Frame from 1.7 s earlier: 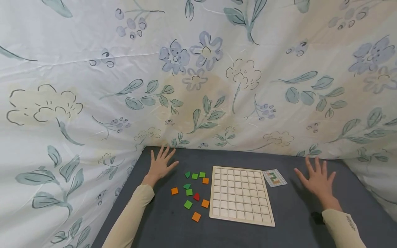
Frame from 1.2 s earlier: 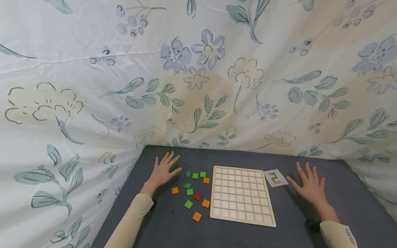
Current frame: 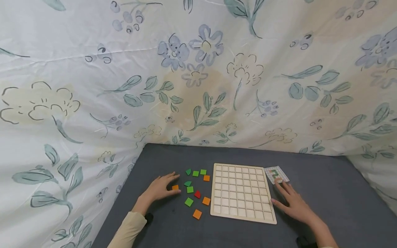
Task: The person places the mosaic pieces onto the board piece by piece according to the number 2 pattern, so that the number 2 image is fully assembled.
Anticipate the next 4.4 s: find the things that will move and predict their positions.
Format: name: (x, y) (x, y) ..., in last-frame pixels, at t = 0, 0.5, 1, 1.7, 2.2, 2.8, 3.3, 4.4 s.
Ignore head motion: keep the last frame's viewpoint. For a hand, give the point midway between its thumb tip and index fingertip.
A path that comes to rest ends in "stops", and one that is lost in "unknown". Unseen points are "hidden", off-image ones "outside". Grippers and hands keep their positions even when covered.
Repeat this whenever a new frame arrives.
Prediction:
orange square tile: (176, 187) (176, 187) (175, 188) (175, 188) (182, 185) (193, 182) (201, 180) (218, 177)
left hand: (181, 184) (180, 189) (178, 191) (177, 191) (183, 188) (193, 184) (202, 183) (220, 179)
right hand: (276, 191) (272, 197) (271, 200) unknown

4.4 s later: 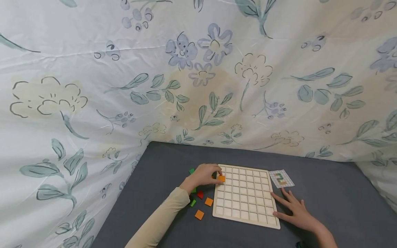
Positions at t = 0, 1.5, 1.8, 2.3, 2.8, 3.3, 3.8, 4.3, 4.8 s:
orange square tile: (221, 178) (234, 176) stops
left hand: (223, 181) (236, 178) (237, 178) (238, 178) (238, 178) (236, 176) (232, 176) (223, 174) (213, 172)

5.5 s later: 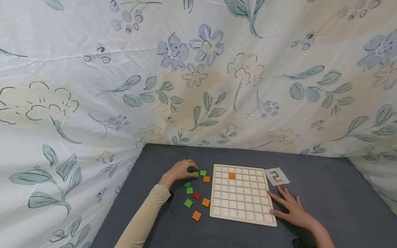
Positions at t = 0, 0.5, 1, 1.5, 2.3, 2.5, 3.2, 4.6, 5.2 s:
light green square tile: (195, 173) (195, 173) (196, 174) (199, 173) (213, 172) (215, 172) (224, 172) (238, 176) (239, 176)
left hand: (199, 175) (197, 176) (197, 176) (200, 174) (214, 174) (216, 175) (226, 175) (239, 178) (241, 178)

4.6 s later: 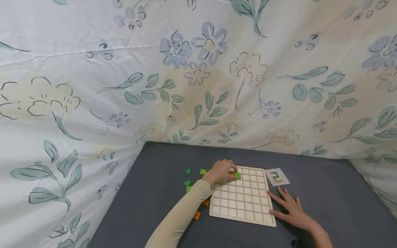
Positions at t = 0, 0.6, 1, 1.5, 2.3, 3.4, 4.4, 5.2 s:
left hand: (239, 177) (241, 178) (240, 178) (235, 175) (222, 171) (205, 171) (190, 172) (194, 171)

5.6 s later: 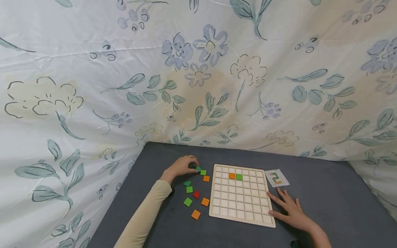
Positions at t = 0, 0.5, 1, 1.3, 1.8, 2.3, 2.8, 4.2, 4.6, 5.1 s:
dark green angled tile: (198, 169) (208, 170) (216, 171) (221, 172) (230, 172) (238, 175) (243, 176) stops
left hand: (200, 170) (209, 171) (218, 173) (222, 174) (231, 174) (240, 177) (245, 178) (247, 180) (244, 177) (238, 172)

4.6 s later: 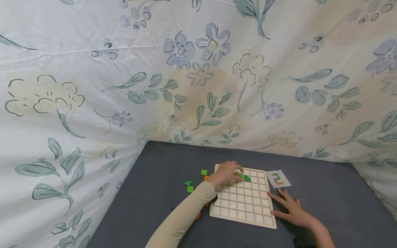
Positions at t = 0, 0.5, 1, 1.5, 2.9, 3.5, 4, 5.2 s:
light green square tile: (204, 172) (204, 172) (204, 172) (204, 172) (204, 172) (205, 170) (210, 171) (229, 177)
left hand: (245, 177) (240, 172) (230, 169) (220, 167) (205, 173) (205, 173) (211, 172) (231, 179)

